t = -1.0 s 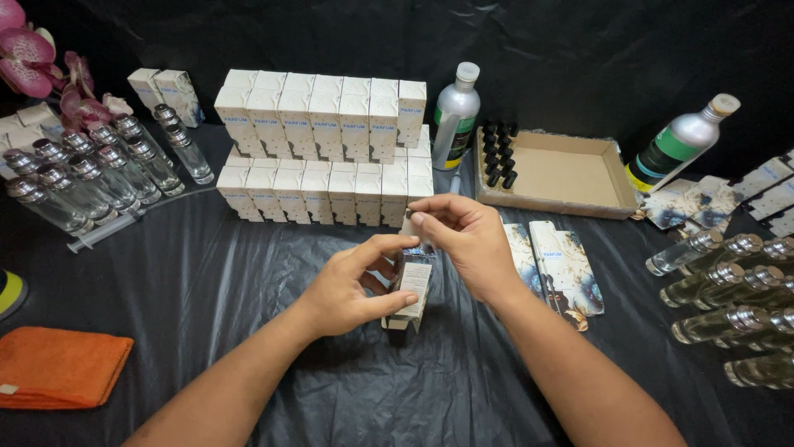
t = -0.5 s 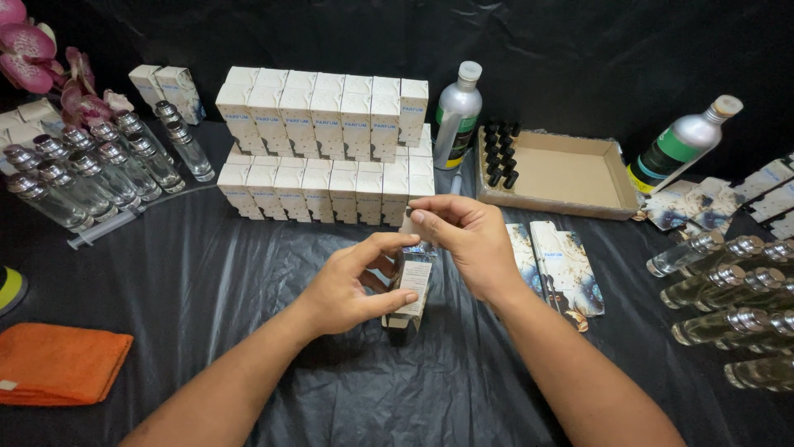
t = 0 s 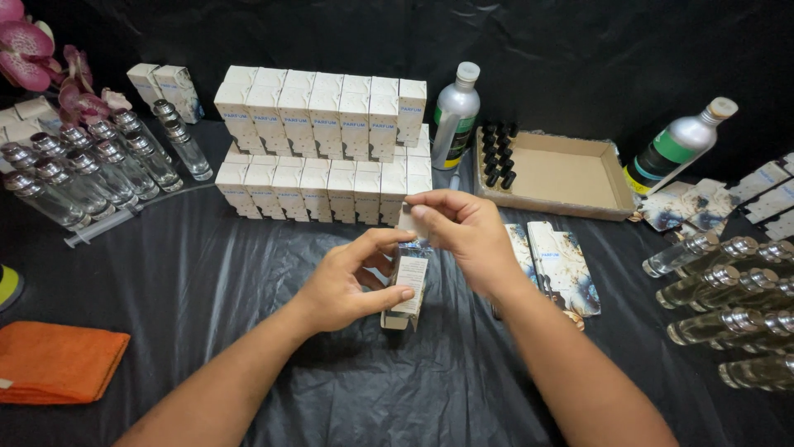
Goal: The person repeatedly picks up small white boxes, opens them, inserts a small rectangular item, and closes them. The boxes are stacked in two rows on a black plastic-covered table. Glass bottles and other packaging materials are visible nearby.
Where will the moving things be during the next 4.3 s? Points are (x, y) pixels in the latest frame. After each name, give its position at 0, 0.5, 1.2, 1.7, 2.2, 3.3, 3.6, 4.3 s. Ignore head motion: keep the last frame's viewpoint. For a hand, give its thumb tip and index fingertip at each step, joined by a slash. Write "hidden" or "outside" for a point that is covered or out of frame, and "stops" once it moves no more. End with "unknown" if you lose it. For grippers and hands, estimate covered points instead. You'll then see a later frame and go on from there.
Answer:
small white printed perfume box: (407, 282) (407, 280) (408, 281) (405, 281) (403, 278) (397, 269) (397, 269) (374, 232)
left hand: (408, 294)/(409, 236) (408, 291)/(408, 234) (409, 294)/(410, 236) (408, 292)/(409, 234) (406, 289)/(407, 232) (397, 277)/(384, 224) (398, 278)/(384, 216) (375, 237)/(355, 189)
right hand: (414, 210)/(409, 197) (406, 208)/(406, 197) (408, 210)/(408, 198) (411, 209)/(407, 197) (416, 210)/(406, 196) (411, 219)/(396, 212) (408, 222)/(394, 215) (388, 268)/(399, 197)

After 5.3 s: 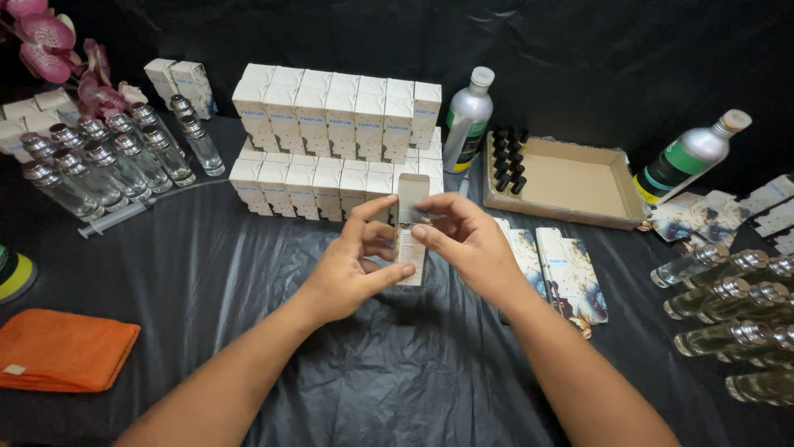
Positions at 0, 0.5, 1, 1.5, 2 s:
small white printed perfume box: (411, 251) (413, 258) (423, 280) stops
left hand: (408, 271)/(393, 199) (415, 281)/(412, 222) (422, 298)/(425, 243) (421, 298)/(425, 238) (419, 296)/(421, 238)
right hand: (414, 230)/(418, 203) (421, 227)/(425, 206) (425, 212)/(425, 202) (427, 214)/(429, 202) (434, 213)/(428, 200)

